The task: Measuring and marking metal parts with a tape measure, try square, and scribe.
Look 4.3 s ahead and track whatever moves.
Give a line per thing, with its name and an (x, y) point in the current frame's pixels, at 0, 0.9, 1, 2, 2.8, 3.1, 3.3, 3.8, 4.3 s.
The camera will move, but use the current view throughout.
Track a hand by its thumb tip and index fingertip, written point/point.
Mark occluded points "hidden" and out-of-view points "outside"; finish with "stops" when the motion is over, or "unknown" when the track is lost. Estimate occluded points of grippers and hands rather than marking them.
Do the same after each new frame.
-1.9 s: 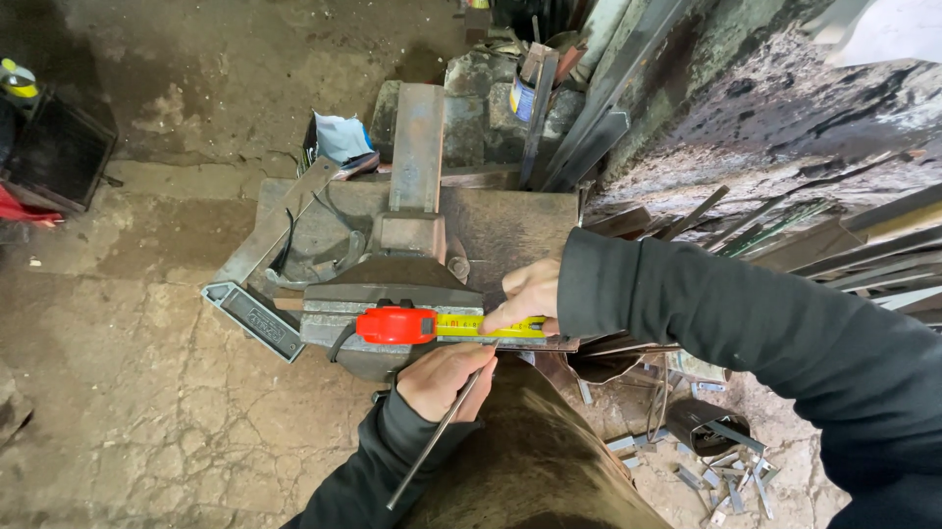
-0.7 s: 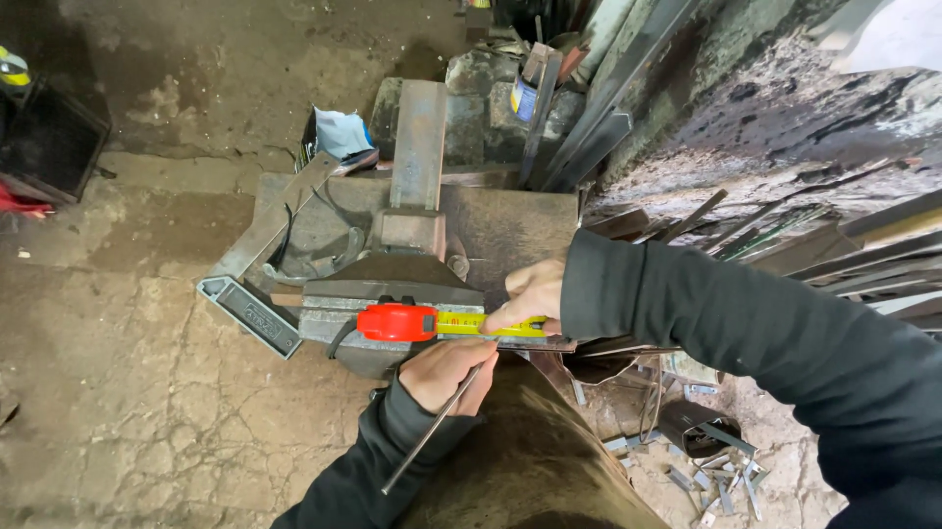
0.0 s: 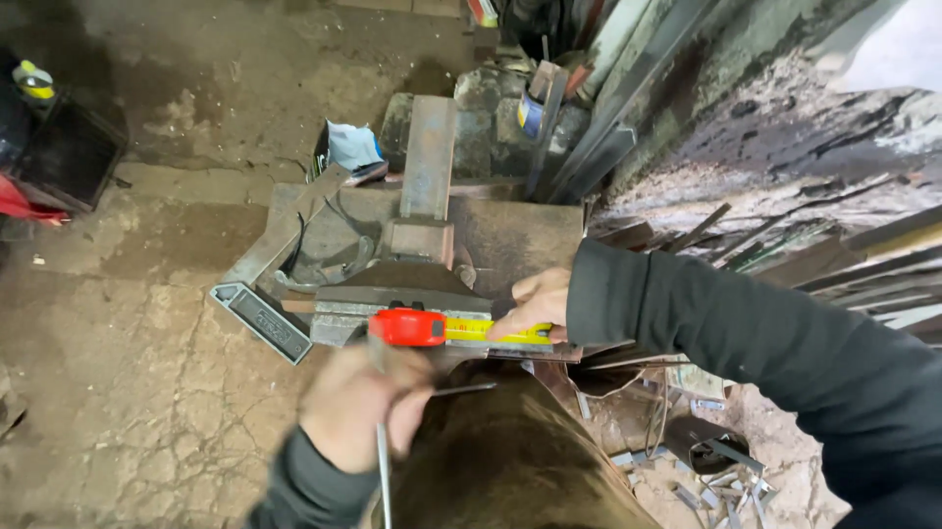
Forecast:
red tape measure: (409, 328) (389, 333) (389, 333) (405, 326) stops
thin metal scribe: (383, 448) (352, 354) (352, 353) (372, 357) (342, 454) (351, 452) (357, 453) (371, 447) (360, 451)
left hand: (436, 397)/(421, 383) (375, 343)/(354, 332) (376, 341)/(354, 332) (406, 360)/(370, 333) (396, 370)/(397, 336) (431, 409)/(424, 372) (430, 406)/(425, 371) (426, 398)/(421, 368) (434, 405)/(429, 373)
right hand: (548, 340)/(492, 347) (551, 334)/(489, 342) (550, 333)/(486, 341) (512, 344)/(467, 346) (518, 334)/(471, 338) (523, 329)/(472, 334) (519, 331)/(470, 336) (514, 337)/(471, 339) (532, 327)/(469, 331)

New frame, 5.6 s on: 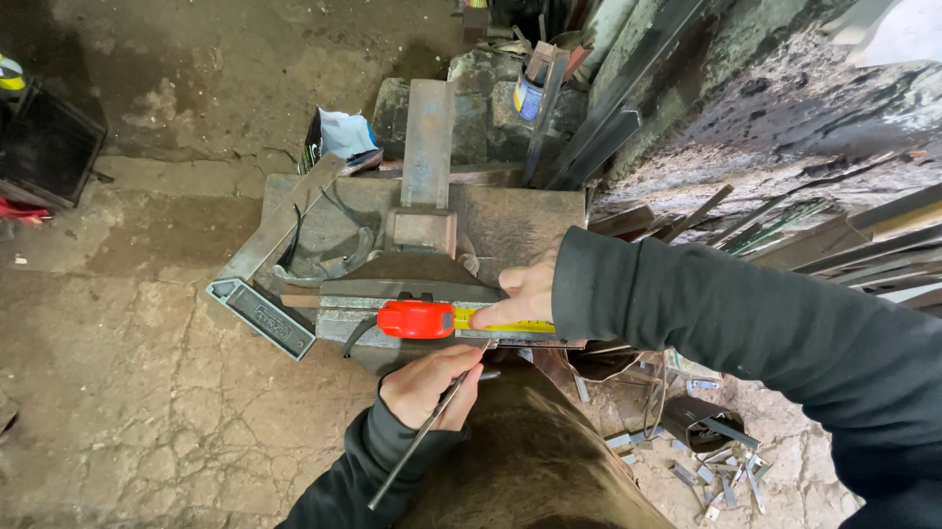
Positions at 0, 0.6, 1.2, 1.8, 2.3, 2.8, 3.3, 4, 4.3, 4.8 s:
red tape measure: (417, 319) (417, 320) (415, 320) (420, 316) (418, 320) (425, 316) (347, 347) (313, 235) (304, 234) (304, 234)
thin metal scribe: (428, 425) (433, 420) (436, 421) (441, 426) (442, 427) (398, 364) (364, 430) (322, 260) hidden hidden
steel try square with dark handle: (253, 273) (253, 273) (253, 273) (253, 273) (253, 273) (253, 273) (253, 273) (253, 273) (272, 264) (199, 253)
left hand: (476, 367)/(473, 350) (478, 362)/(476, 347) (479, 362)/(477, 345) (484, 363)/(481, 350) (483, 357)/(483, 344) (432, 345)/(418, 324) (366, 360)/(311, 371) (320, 227)/(296, 219) (254, 249)/(219, 245) (142, 275)/(128, 282)
right hand: (542, 332)/(478, 326) (560, 342)/(472, 325) (538, 335)/(473, 330) (530, 336)/(477, 333) (550, 340)/(478, 332) (501, 323)/(501, 300) (566, 316)/(529, 302) (369, 478)/(346, 459) (337, 473)/(325, 447) (261, 479)/(251, 454)

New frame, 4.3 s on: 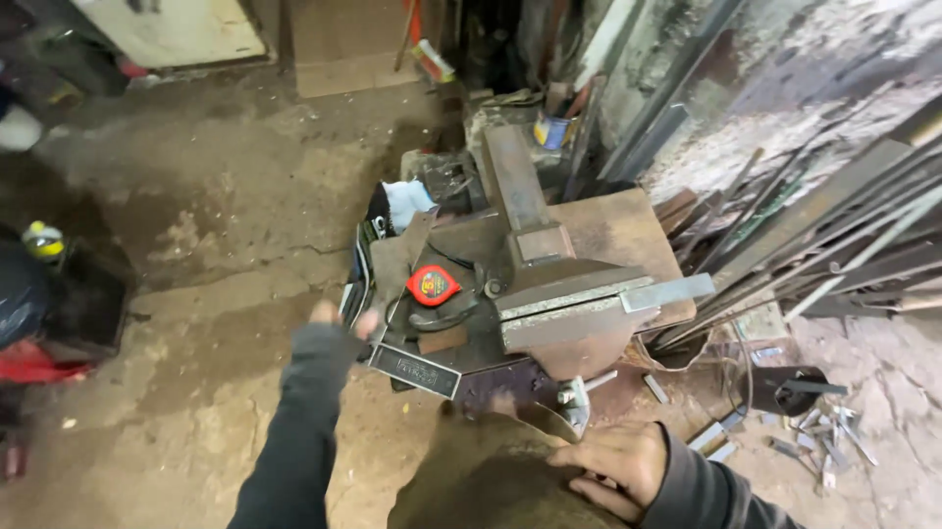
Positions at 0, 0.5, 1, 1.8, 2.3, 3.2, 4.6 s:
thin metal scribe: hidden hidden hidden (671, 390) (664, 368) (806, 337) (784, 287)
steel try square with dark handle: (380, 335) (315, 341) (402, 376) (618, 317) (630, 323) stops
left hand: (378, 320)/(344, 324) (290, 368)/(275, 378) unknown
right hand: (578, 487)/(561, 463) (530, 502)/(513, 481) (577, 508)/(587, 381) (740, 371)/(745, 316) (715, 410)/(710, 379) (813, 384)/(802, 371) (812, 296)/(805, 276)

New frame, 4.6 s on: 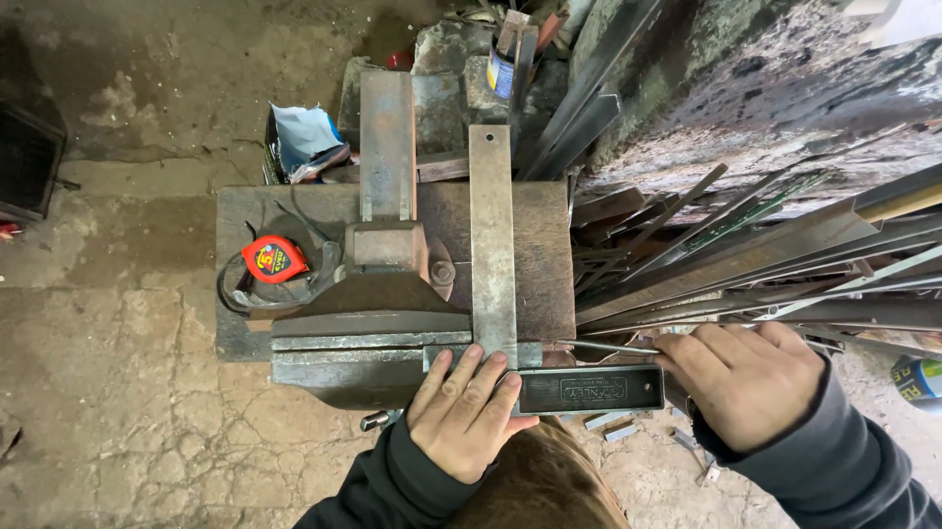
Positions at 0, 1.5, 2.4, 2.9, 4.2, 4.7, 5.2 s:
thin metal scribe: (633, 350) (567, 347) (597, 238) (666, 356) (664, 361) (662, 361) (567, 357)
left hand: (532, 418)/(510, 377) (532, 414)/(510, 376) (534, 414)/(512, 375) (515, 412)/(489, 371) (524, 417)/(502, 371) stops
right hand: (661, 368)/(660, 342) (580, 352)/(603, 330) (611, 248)/(650, 238) (649, 388)/(649, 383) (657, 390)/(657, 396) (657, 390)/(656, 394) (582, 359)/(625, 343)

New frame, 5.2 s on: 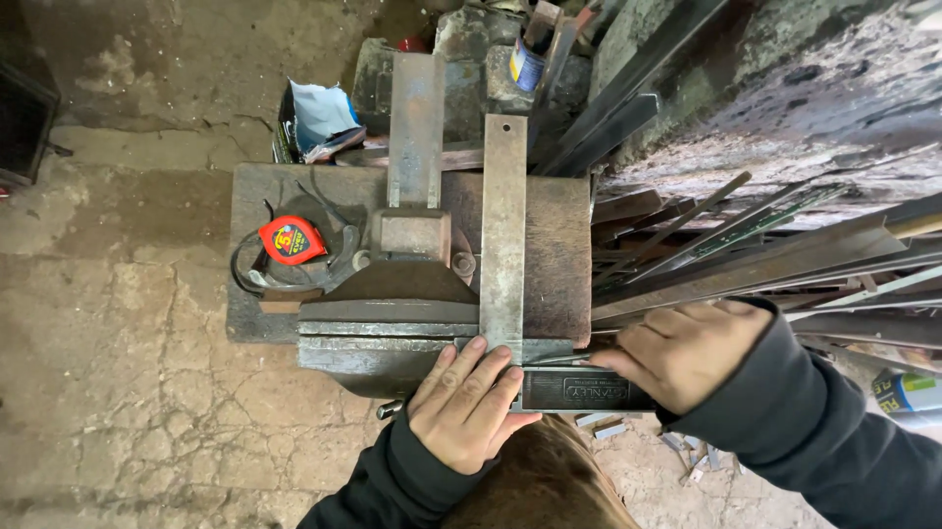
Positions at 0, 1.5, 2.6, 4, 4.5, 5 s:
thin metal scribe: (581, 357) (637, 375) (605, 365) (649, 333) (483, 337) (350, 341)
steel try square with dark handle: (505, 323) (478, 322) (487, 323) (485, 323) (294, 401) (236, 294)
left hand: (532, 415)/(512, 371) (504, 411)/(481, 369) (514, 418)/(494, 372) (514, 412)/(490, 369) (295, 457)/(301, 439) (215, 315)/(220, 303)
right hand: (597, 360)/(641, 347) (624, 400)/(635, 418) (608, 355)/(632, 338) (653, 350)/(648, 339) (475, 475)/(465, 453) (348, 388)/(342, 374)

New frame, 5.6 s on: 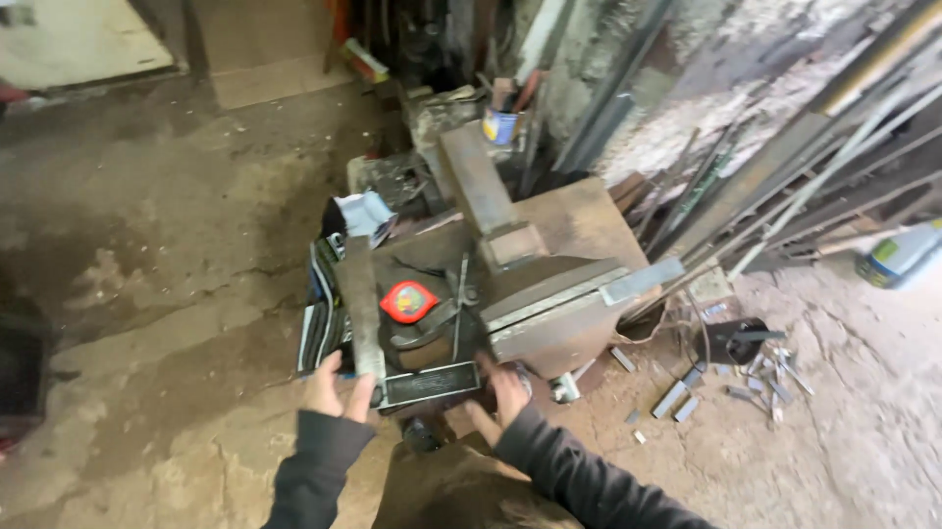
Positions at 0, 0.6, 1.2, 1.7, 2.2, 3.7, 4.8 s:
steel try square with dark handle: (372, 353) (400, 397) stops
short gray metal angle piece: (642, 281) (652, 289) (649, 282) (632, 286) (555, 306) (482, 336) (607, 270)
steel vise handle: (574, 379) (554, 399) (723, 369) (675, 400) (603, 412) (576, 416) (641, 401)
left hand: (369, 379)/(337, 354) (652, 275)/(635, 260) (661, 267)/(658, 260) (654, 266)/(642, 262) (581, 290)/(574, 281) (505, 324)/(505, 314) (631, 263)/(624, 246)
right hand: (475, 402)/(493, 357) (562, 375)/(557, 360) (676, 425)/(657, 403) (631, 425)/(625, 412) (586, 420)/(573, 401) (585, 419)/(576, 398) (606, 413)/(598, 393)

